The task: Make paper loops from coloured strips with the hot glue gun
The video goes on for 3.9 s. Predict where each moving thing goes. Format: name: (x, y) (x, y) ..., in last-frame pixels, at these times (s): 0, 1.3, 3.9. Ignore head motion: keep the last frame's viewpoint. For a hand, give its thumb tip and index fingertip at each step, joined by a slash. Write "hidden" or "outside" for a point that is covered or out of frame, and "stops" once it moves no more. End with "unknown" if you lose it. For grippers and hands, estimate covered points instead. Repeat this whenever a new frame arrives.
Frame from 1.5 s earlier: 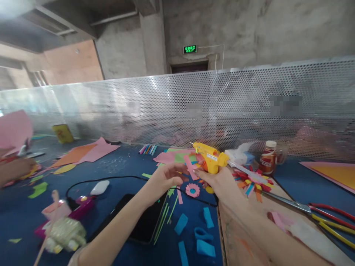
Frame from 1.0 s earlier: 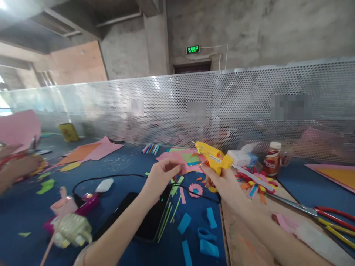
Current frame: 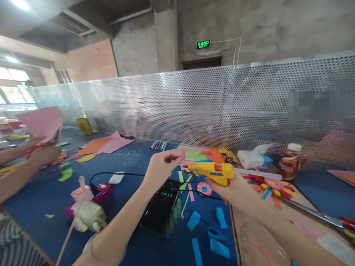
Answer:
pink paper strip: (183, 159) (182, 158) (170, 144)
left hand: (182, 158)/(183, 158) (181, 158)/(183, 159) (170, 148)/(170, 148)
right hand: (208, 180)/(207, 179) (211, 183)/(209, 182) (218, 182)/(207, 175)

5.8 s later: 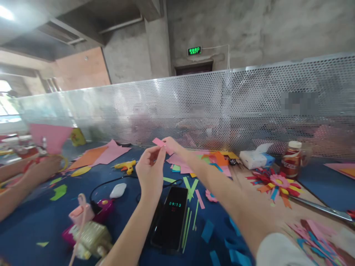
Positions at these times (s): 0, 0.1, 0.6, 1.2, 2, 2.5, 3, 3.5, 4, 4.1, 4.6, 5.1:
pink paper strip: (162, 145) (173, 151) (207, 177) (218, 191) (223, 203) (227, 205) stops
left hand: (164, 149)/(163, 148) (172, 152)/(171, 151) (203, 178)/(207, 177) (212, 188)/(215, 187) (221, 204)/(224, 200) (224, 205)/(224, 205) (227, 205)/(226, 203) stops
right hand: (161, 141)/(161, 144) (169, 138)/(170, 142) (210, 175)/(215, 181) (223, 191)/(238, 191) (225, 200)/(228, 207) (231, 202)/(233, 211) (231, 202)/(235, 214) (231, 203)/(234, 212) (232, 205)/(236, 212) stops

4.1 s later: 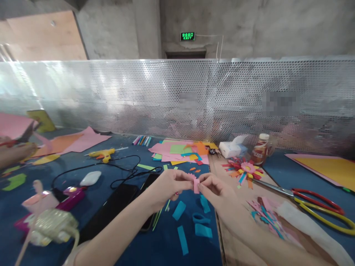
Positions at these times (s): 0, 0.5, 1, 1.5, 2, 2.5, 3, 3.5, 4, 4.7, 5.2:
left hand: (196, 186)/(196, 184) (196, 186)/(196, 185) (195, 186)/(196, 184) (195, 186)/(195, 185) (195, 186)/(194, 184) (195, 185)/(194, 184) (195, 185)/(195, 184) (195, 186)/(195, 184) (196, 186)/(194, 184) (199, 192)/(195, 189) (197, 194)/(194, 191)
right hand: (200, 185)/(202, 192) (200, 185)/(202, 191) (200, 186)/(203, 193) (200, 186)/(203, 193) (200, 186)/(203, 192) (200, 187)/(203, 192) (200, 187)/(203, 193) (201, 188)/(203, 192) (205, 183)/(203, 181) (206, 196)/(200, 194) (204, 199)/(199, 199)

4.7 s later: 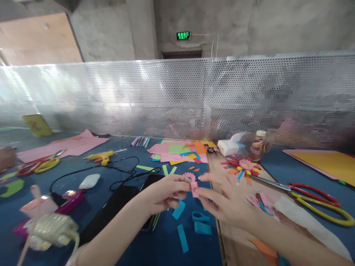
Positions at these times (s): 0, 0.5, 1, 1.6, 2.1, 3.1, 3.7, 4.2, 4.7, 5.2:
pink paper strip: (195, 190) (194, 189) (197, 188) (201, 190) (202, 198) (201, 200) stops
left hand: (197, 190)/(193, 187) (195, 192)/(192, 190) (199, 189)/(200, 187) (197, 187)/(197, 187) (196, 198)/(196, 195) stops
right hand: (204, 193)/(197, 192) (202, 197)/(197, 197) (205, 185)/(203, 187) (204, 191)/(203, 189) (211, 195)/(212, 197) (210, 199)/(213, 202) (209, 200)/(209, 201) (211, 199)/(212, 201) (213, 200)/(213, 201) (213, 203)/(213, 207)

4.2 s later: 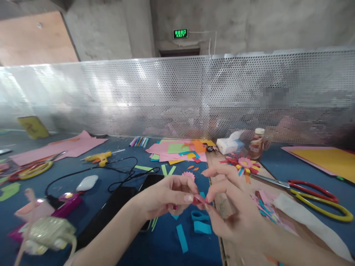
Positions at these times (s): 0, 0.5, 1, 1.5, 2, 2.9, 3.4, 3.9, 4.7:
pink paper strip: (199, 200) (199, 201) (199, 202) (199, 203) (199, 205) (199, 207) (198, 212) (198, 212) (201, 218)
left hand: (194, 199)/(194, 196) (194, 199)/(195, 196) (194, 199)/(196, 196) (194, 201)/(198, 197) (195, 203)/(198, 199) (194, 204)/(199, 201) (194, 208)/(199, 202) stops
right hand: (209, 199)/(210, 201) (212, 200)/(211, 201) (211, 202)/(211, 207) (210, 202)/(209, 210) (211, 204)/(207, 211) (209, 208)/(208, 213) (212, 211)/(208, 219) (212, 211)/(209, 219) (198, 217)/(190, 210)

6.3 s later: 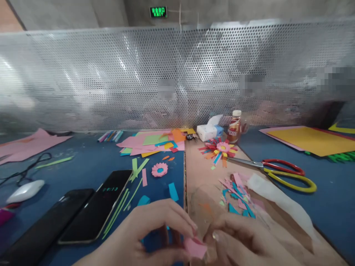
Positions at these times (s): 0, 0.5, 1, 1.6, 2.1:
pink paper strip: (195, 248) (199, 262) outside outside outside

